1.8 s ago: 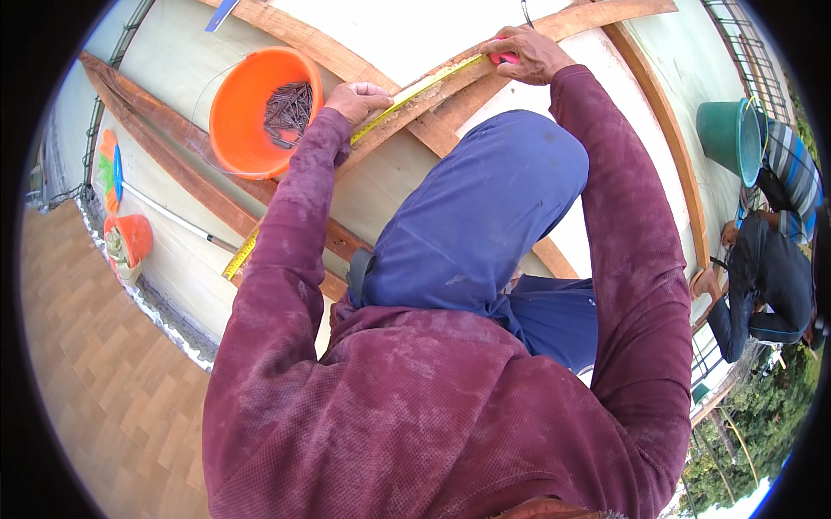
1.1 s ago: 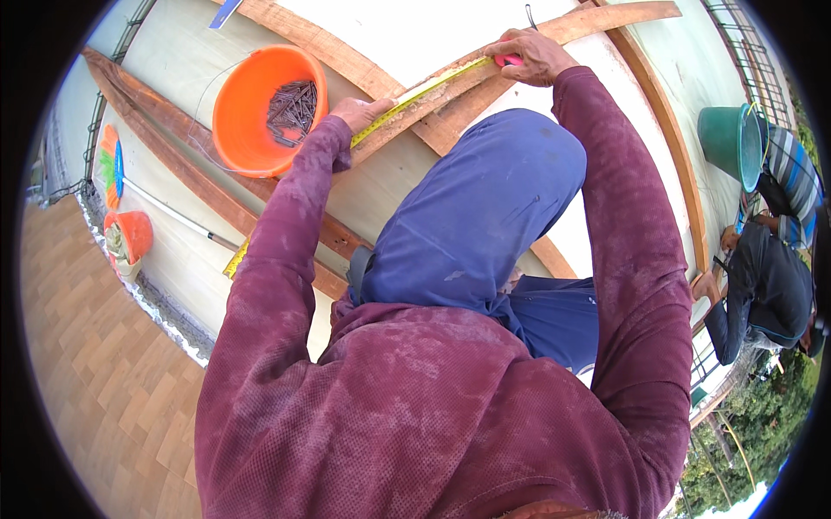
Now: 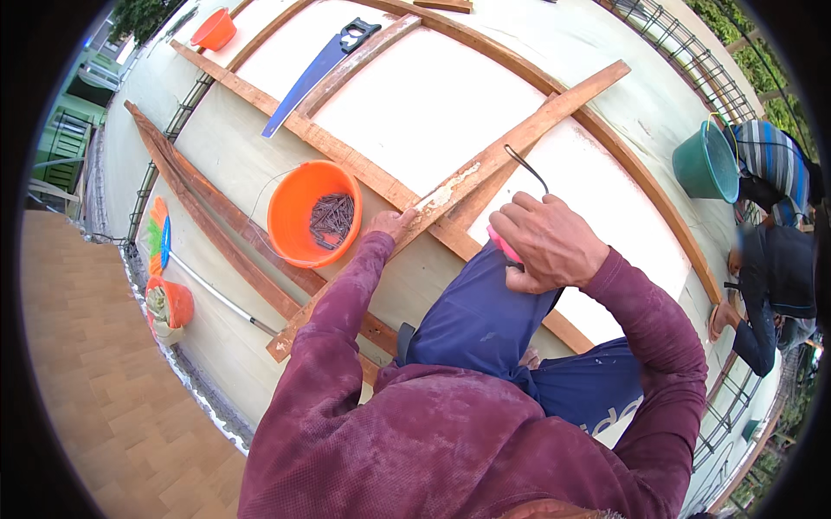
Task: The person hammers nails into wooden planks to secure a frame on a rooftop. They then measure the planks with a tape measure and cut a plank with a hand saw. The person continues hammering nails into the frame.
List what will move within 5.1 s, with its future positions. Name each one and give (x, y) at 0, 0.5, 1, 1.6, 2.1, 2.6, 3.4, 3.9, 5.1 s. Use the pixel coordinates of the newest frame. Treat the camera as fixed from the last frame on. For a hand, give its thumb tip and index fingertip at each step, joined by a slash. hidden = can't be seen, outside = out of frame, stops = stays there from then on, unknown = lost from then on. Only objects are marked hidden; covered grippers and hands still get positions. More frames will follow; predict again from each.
pink tape measure: (501, 241) (620, 250) hidden hidden hidden hidden hidden hidden (593, 279)
wooden plank with white patch: (441, 197) (415, 198) (480, 169) (404, 238) (403, 250) (403, 259) (472, 183) (452, 183) (363, 185)
orange bucket of nails: (314, 214) (314, 214) (314, 214) (315, 215) (258, 197) stops
hand saw with black handle: (322, 66) (322, 66) (322, 66) (322, 66) (322, 66) (320, 74) (395, 33) (611, 160) (473, 181)
left hand: (414, 210)/(398, 223) (407, 203)/(394, 216) (413, 212)/(407, 221) (417, 205)/(418, 210) (423, 214)/(425, 218) (426, 223)/(424, 230) (411, 229)/(407, 233) (388, 233)/(382, 236) (331, 214)/(327, 213)
right hand: (523, 265)/(517, 232) (617, 265)/(624, 236) (623, 245)/(629, 238) (360, 184)/(378, 197) (299, 180)/(307, 196) (291, 110)/(285, 127) (417, 47)/(422, 50) (611, 256)/(609, 218) (462, 265)/(466, 271)

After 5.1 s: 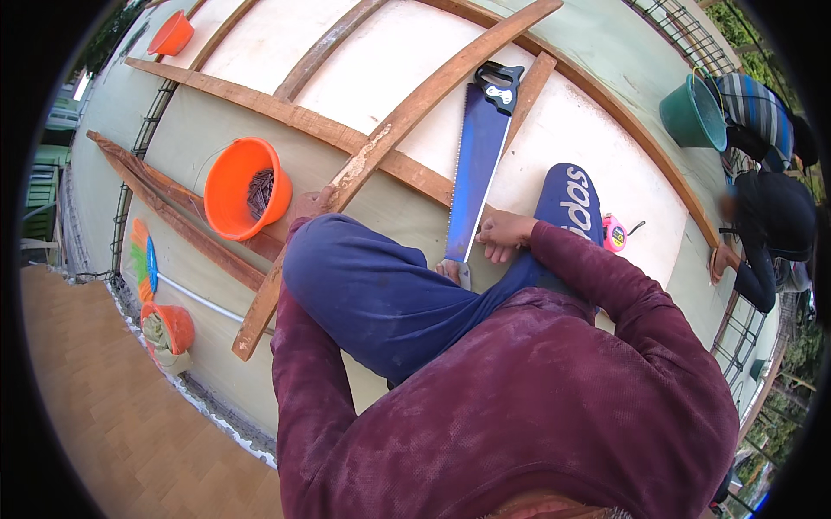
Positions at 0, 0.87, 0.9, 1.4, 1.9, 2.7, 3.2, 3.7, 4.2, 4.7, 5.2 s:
wooden plank with white patch: (364, 161) (370, 174) (366, 176) (369, 168) (377, 162) (380, 162) (378, 160) (381, 155) (383, 159) stops
hand saw with black handle: (482, 145) (503, 153) (501, 151) (599, 67) (483, 87) (419, 198) (410, 203) (409, 204) (412, 203) (401, 197) (398, 200)
left hand: (334, 196)/(328, 196) (341, 202)/(337, 210) (339, 201)/(335, 208) (354, 193)/(350, 189) (354, 185)/(353, 186) (357, 190)/(355, 187) (359, 184)/(354, 188) (356, 189)/(354, 183) (358, 194)/(357, 183) (357, 184)/(354, 196) (357, 208)/(356, 182)
right hand: (482, 232)/(485, 238) (559, 97)/(547, 91) (565, 96)/(554, 90) (641, 175)/(643, 166) (588, 185)/(566, 136) (511, 281)/(502, 249) (512, 280)/(500, 249) (514, 285)/(500, 252) (518, 288)/(503, 241) (517, 282)/(491, 231) (516, 279)/(485, 225)

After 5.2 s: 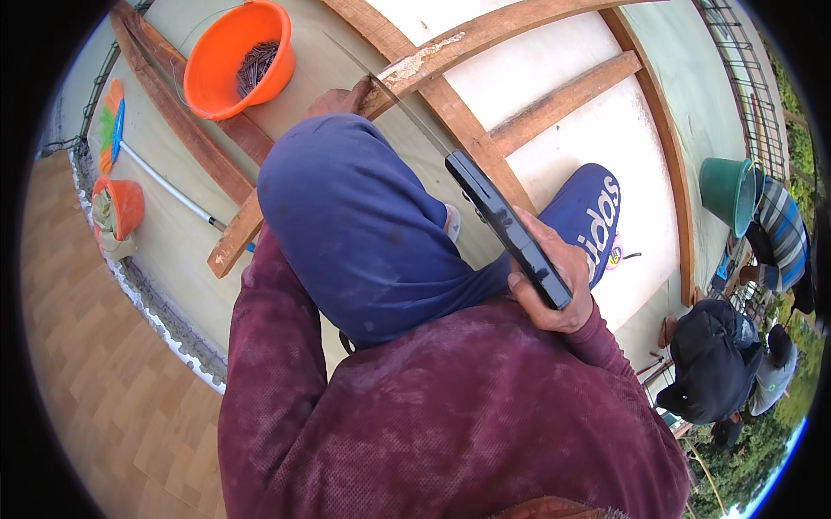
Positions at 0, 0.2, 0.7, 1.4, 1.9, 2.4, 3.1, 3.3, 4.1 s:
wooden plank with white patch: (403, 73) (404, 72) (411, 69) (405, 75) (390, 53) (391, 49) (393, 53) (395, 53) (401, 54)
hand saw with black handle: (434, 140) (454, 151) (449, 132) (432, 121) (415, 87) (417, 95) (439, 120) (444, 134) (424, 107)
left hand: (359, 115)/(368, 86) (360, 113)/(369, 83) (367, 90)/(356, 96) (380, 128)/(353, 106) (355, 99)/(333, 74) (359, 99)/(337, 82) (360, 102)/(344, 89) stops
right hand: (528, 283)/(522, 211) (541, 303)/(534, 228) (538, 290)/(529, 217) (515, 233)/(506, 185) (486, 188)/(477, 140) (482, 198)/(483, 146) (524, 256)/(523, 200) (529, 270)/(528, 212) (497, 233)/(495, 172)

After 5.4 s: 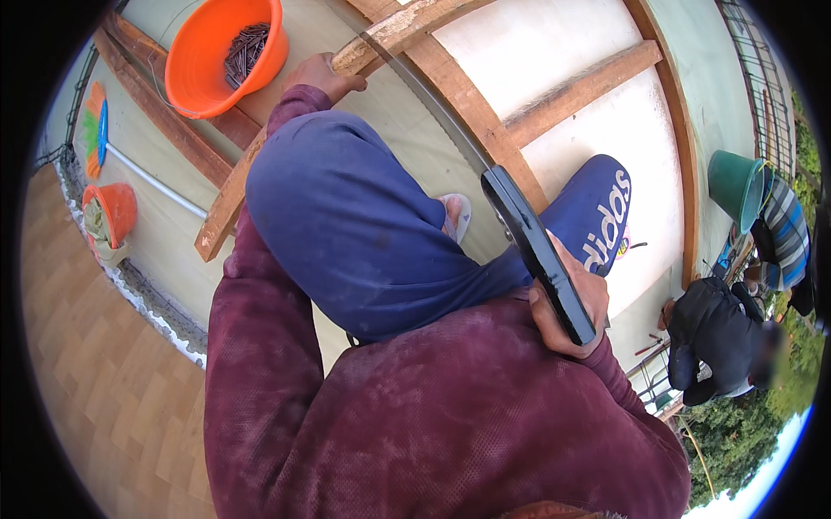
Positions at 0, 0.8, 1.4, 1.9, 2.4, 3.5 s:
wooden plank with white patch: (393, 31) (392, 34) (402, 29) (400, 29) (498, 10) (513, 29)
hand saw with black handle: (465, 145) (476, 156) (423, 80) (430, 113) (534, 94) (575, 169)
left hand: (361, 86)/(342, 70) (356, 88)/(339, 74) (364, 82)/(344, 68) (362, 82)/(339, 66) (452, 49)/(424, 25) (452, 58)/(441, 27)
right hand: (536, 275)/(537, 215) (547, 285)/(545, 227) (519, 220)/(514, 157) (498, 218)/(499, 162) (558, 220)/(574, 175) (583, 296)/(603, 250)

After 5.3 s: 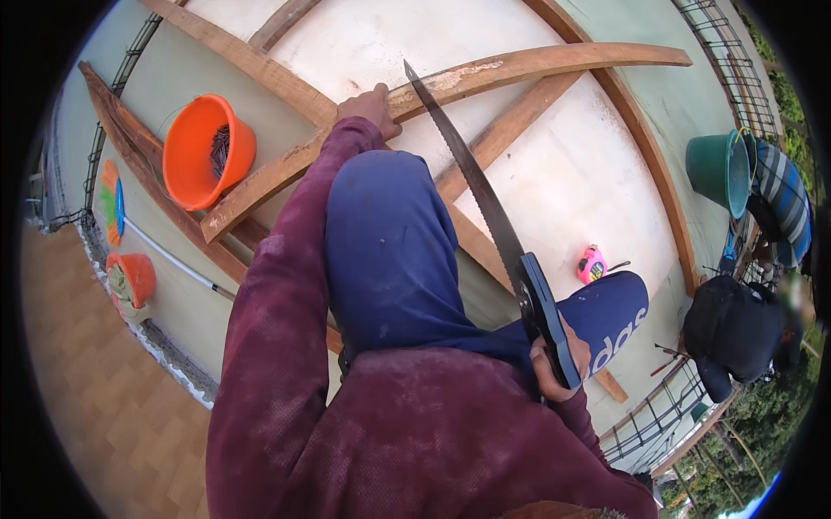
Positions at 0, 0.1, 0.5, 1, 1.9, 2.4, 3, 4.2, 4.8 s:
hand saw with black handle: (496, 218) (496, 215) (497, 210) (499, 219) (492, 199) (496, 209) (486, 194) (452, 129) (488, 201)
right hand: (532, 332)/(536, 285) (535, 332)/(539, 281) (532, 326)/(537, 282) (537, 334)/(540, 291) (532, 315)/(534, 281) (534, 328)/(533, 312) (528, 304)/(526, 282) (509, 248)/(506, 225) (530, 320)/(534, 277)

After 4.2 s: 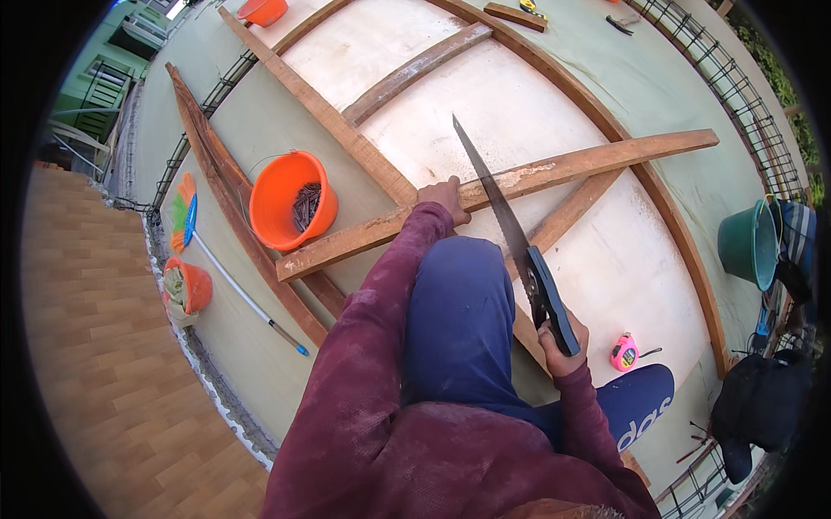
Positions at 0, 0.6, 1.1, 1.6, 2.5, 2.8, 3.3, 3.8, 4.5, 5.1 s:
wooden plank with white patch: (506, 184) (506, 185) (503, 183) (502, 182) (503, 186) (504, 181) (506, 180) (513, 181) (501, 181) (484, 188)
hand saw with black handle: (512, 228) (536, 294) (539, 294) (540, 302) (521, 255) (518, 241) (515, 236) (521, 232) (527, 274) (493, 247)
right hand: (549, 335)/(549, 316) (560, 399)/(568, 361) (562, 397)/(564, 383) (560, 400)/(561, 388) (548, 351)/(549, 342) (547, 332)/(547, 316) (550, 333)/(550, 298) (552, 320)/(552, 315) (549, 371)/(554, 339) (524, 338)/(529, 302)

